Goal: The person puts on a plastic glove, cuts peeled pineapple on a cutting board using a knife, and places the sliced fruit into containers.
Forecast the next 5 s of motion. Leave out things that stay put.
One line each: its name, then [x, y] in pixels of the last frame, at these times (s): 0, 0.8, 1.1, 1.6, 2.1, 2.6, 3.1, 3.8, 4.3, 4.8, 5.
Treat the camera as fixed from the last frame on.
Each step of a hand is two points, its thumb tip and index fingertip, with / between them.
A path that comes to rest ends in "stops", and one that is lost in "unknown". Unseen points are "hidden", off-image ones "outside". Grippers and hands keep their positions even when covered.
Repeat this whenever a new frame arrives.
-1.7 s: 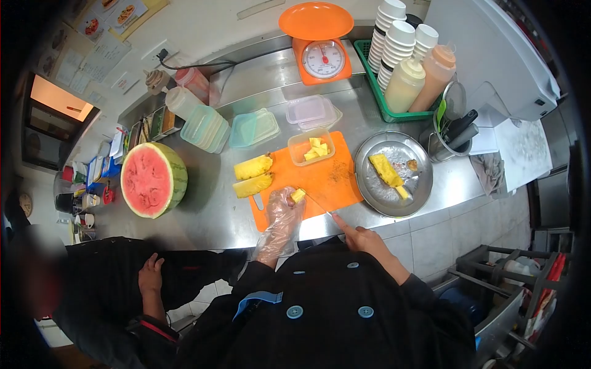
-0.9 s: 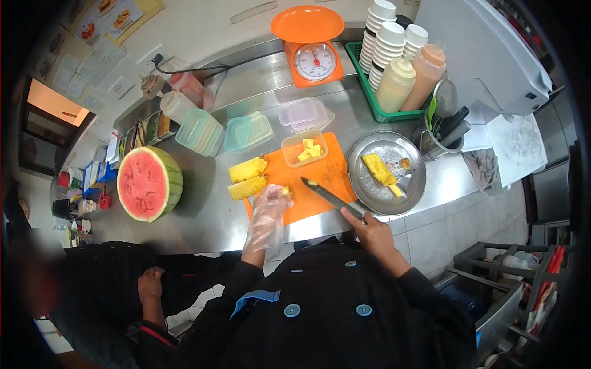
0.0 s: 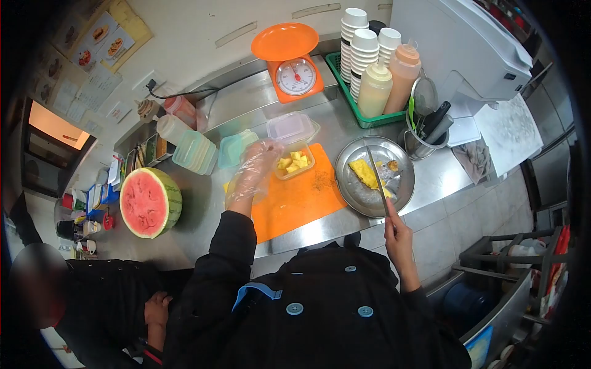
kitchen knife: [380, 183] [365, 166] [361, 157] [306, 191] [326, 194] [323, 205] [319, 201] [324, 186] [313, 193] [304, 188] [301, 187]
clear yellowish plastic container: [293, 161] [285, 29] [287, 41] stops
peeled pineapple wedge: [239, 198] [239, 198] [239, 198] [241, 199] [286, 195] [290, 192] [292, 192] [273, 194] [280, 185] [278, 183] [276, 181]
pineapple tip scrap: hidden hidden hidden hidden hidden hidden [309, 183] [330, 196] stops
left hand: [283, 151]/[282, 153] [258, 40]/[253, 34] [259, 48]/[252, 47] [240, 216]/[235, 201] [285, 207]/[279, 192] [292, 205]/[284, 199] [293, 206]/[286, 195] [279, 205]/[276, 198] [281, 184]/[269, 180] stops
right hand: [387, 222]/[388, 200] [374, 193]/[373, 171] [370, 188]/[368, 167] [333, 220]/[323, 197] [341, 223]/[343, 205] [336, 228]/[343, 220] [328, 219]/[337, 219] [339, 210]/[348, 211] [329, 221]/[327, 199] [325, 210]/[314, 185] [322, 206]/[310, 183]

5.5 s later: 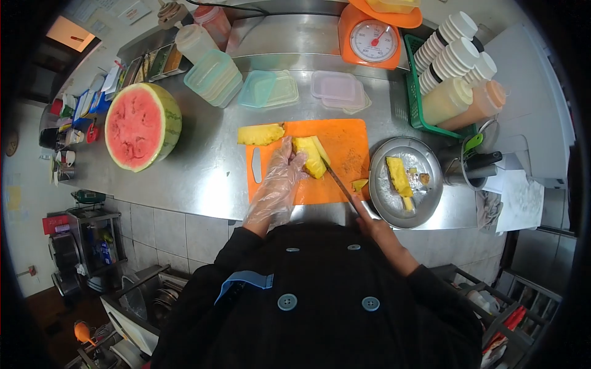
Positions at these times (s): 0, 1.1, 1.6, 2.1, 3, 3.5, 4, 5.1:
kitchen knife: [340, 184] [332, 167] [325, 171] [324, 175] [330, 191] [327, 179] [317, 175] [338, 196]
pineapple core strip: [320, 149] [336, 141] stops
left hand: [305, 154]/[296, 138] [300, 148]/[297, 141] [301, 154]/[299, 151] [302, 155]/[299, 150] [291, 157]/[294, 154] [298, 156]/[297, 149] [299, 164]/[291, 148] [294, 165]/[291, 154]
right hand: [358, 221]/[357, 196] [348, 202]/[349, 173] [338, 205]/[336, 175] [339, 201]/[332, 168] [346, 222]/[343, 193] [341, 219]/[343, 186] [332, 218]/[330, 183] [362, 238]/[352, 207]

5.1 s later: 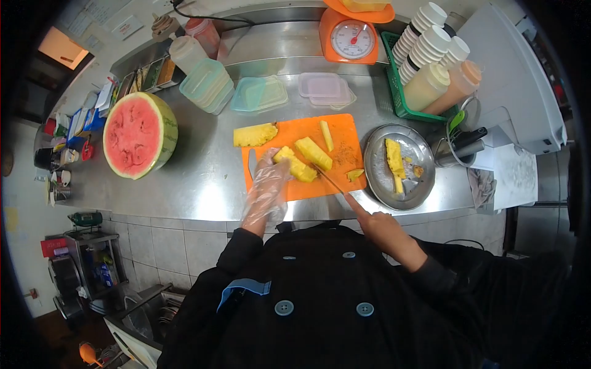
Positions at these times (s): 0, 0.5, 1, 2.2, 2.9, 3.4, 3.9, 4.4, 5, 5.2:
kitchen knife: [334, 184] [407, 187] [351, 206] [334, 179] [323, 184] [320, 178] [348, 169] [366, 183] [363, 175] [363, 173]
peeled pineapple wedge: [314, 153] [312, 157] [310, 161] [296, 166] [295, 167] [292, 169] [299, 172] stops
pineapple outer slice: [296, 165] [350, 162] [409, 160] stops
left hand: [289, 160]/[285, 151] [354, 152]/[354, 135] [313, 164]/[311, 154] [290, 177]/[282, 165] [290, 177]/[282, 167] [290, 177]/[281, 166] [304, 154]/[305, 135] [306, 145]/[306, 138] [298, 150]/[305, 142] [303, 139]/[304, 131]
right hand: [363, 224]/[349, 194] [408, 224]/[419, 196] [365, 235]/[363, 209] [346, 212]/[346, 183] [340, 215]/[332, 186] [336, 210]/[331, 182] [362, 209]/[362, 182] [374, 217]/[375, 191] [368, 210]/[372, 185] [368, 210]/[371, 184]

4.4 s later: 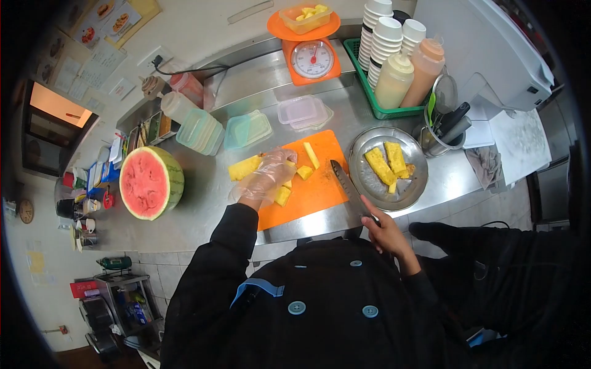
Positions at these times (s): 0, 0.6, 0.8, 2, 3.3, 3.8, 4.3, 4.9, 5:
kitchen knife: [351, 191] [346, 184] [345, 183] [375, 219] [395, 183] [385, 188] [386, 187] [395, 184] [396, 183]
teal plastic container: [197, 130] [197, 130] [197, 130] [197, 130] [200, 130] [197, 136] [193, 144] [189, 142] [187, 138]
stack of plastic containers: [206, 136] [206, 136] [206, 136] [206, 136] [206, 136] [204, 142] [201, 152] stops
left hand: [293, 168]/[292, 161] [287, 173]/[292, 165] [288, 163]/[288, 156] [320, 159]/[320, 152] [203, 135]/[187, 114] [201, 142]/[193, 128] [197, 145]/[182, 121] [196, 142]/[188, 119] [196, 141]/[190, 119]
right hand: [363, 223]/[362, 198] [357, 217]/[358, 192] [357, 217]/[356, 191] [395, 245]/[388, 223] [406, 225]/[408, 197] [395, 232]/[398, 203] [396, 229]/[399, 200] [402, 230]/[406, 201] [404, 230]/[407, 202]

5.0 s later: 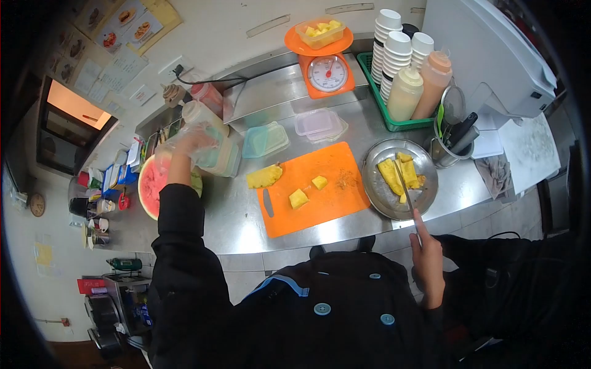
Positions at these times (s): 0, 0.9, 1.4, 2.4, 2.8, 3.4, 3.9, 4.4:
kitchen knife: [406, 192] [426, 188] [370, 200] [324, 212] [322, 211] [318, 215] [318, 214] [311, 221]
teal plastic container: [207, 146] [394, 165] [313, 147] [304, 146] stops
left hand: [216, 149]/[211, 127] [384, 175]/[374, 153] [326, 147]/[328, 130] [301, 209]/[292, 200] [301, 210]/[293, 200] [297, 212]/[291, 203] [294, 211]/[287, 204] [281, 211]/[277, 210]
right hand: [414, 238]/[417, 210] [428, 230]/[436, 204] [385, 232]/[386, 205] [345, 241]/[334, 215] [342, 237]/[332, 212] [338, 245]/[327, 220] [338, 243]/[331, 217] [332, 246]/[320, 222]

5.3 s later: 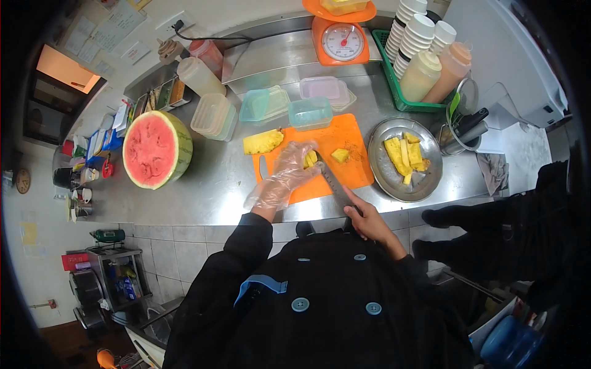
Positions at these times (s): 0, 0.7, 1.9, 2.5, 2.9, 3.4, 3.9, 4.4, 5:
kitchen knife: [334, 184] [356, 139] outside [314, 170] [362, 180] [406, 169] [392, 165] [347, 165] [342, 161]
clear yellowish plastic container: [344, 6] [344, 6] [374, 6] [236, 192] stops
teal plastic container: [310, 113] [312, 113] outside [343, 0] stops
peeled pineapple wedge: [263, 142] [263, 142] [263, 142] [263, 142] [263, 142] [263, 142] [266, 141] [328, 155] [327, 154]
pineapple end piece: [340, 155] [340, 155] [340, 155] [340, 155] [341, 152] [385, 143] stops
left hand: [318, 169]/[313, 146] [308, 108]/[305, 97] [312, 2]/outside [224, 186]/[216, 194] [339, 161]/[333, 142] [388, 150]/[389, 136] [261, 152]/[262, 128] [321, 166]/[317, 150] [320, 165]/[318, 152]
right hand: [346, 212]/[344, 189] [367, 173]/[367, 142] [396, 10]/[401, 12] [334, 193]/[332, 181] [373, 208]/[371, 210] [405, 203]/[403, 202] [395, 205]/[399, 192] [360, 207]/[363, 180] [351, 196]/[352, 169]

